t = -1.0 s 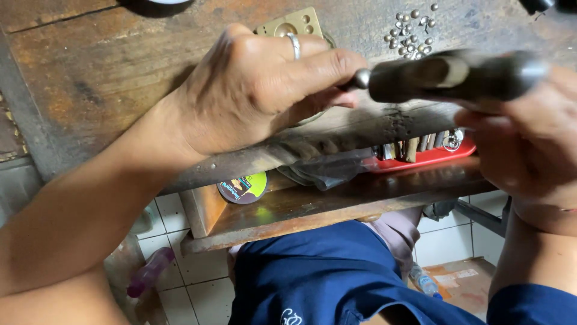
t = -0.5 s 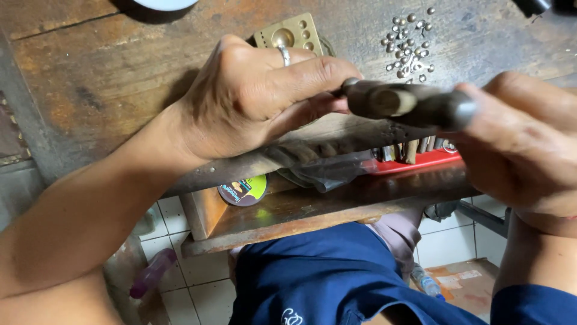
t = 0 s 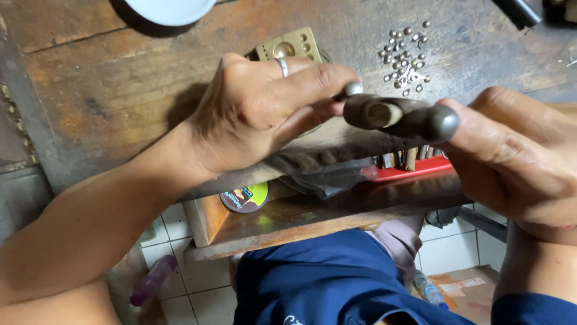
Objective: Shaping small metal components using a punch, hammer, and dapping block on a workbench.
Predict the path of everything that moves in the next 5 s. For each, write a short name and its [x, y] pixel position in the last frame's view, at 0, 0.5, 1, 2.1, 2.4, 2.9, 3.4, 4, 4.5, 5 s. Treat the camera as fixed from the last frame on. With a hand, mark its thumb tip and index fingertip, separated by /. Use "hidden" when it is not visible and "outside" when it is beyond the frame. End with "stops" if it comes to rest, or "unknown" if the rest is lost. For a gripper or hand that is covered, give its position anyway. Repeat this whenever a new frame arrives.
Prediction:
ball-peen hammer with wooden handle: [397, 116] [430, 114] [401, 131] [434, 98] [424, 98] [434, 61] [428, 76] [431, 89] [399, 107] [376, 111]
steel dapping punch: [349, 91] [342, 93] [343, 98] [348, 88] [348, 97] [359, 84] [340, 98] [339, 93] [347, 84] [331, 101]
left hand: [341, 106]/[353, 82] [347, 109]/[349, 84] [345, 109]/[348, 88] [348, 107]/[352, 71] [350, 108]/[360, 84] [360, 104]/[332, 90] [353, 112]/[358, 80] [342, 113]/[353, 82] [343, 104]/[350, 80] [334, 109]/[345, 94]
right hand: [437, 116]/[442, 103] [462, 118]/[478, 103] [443, 135]/[445, 129] [478, 100]/[495, 123] [455, 109]/[465, 96] [491, 86]/[483, 77] [468, 85]/[425, 61] [451, 130]/[477, 108] [443, 134]/[444, 111] [449, 153]/[455, 154]

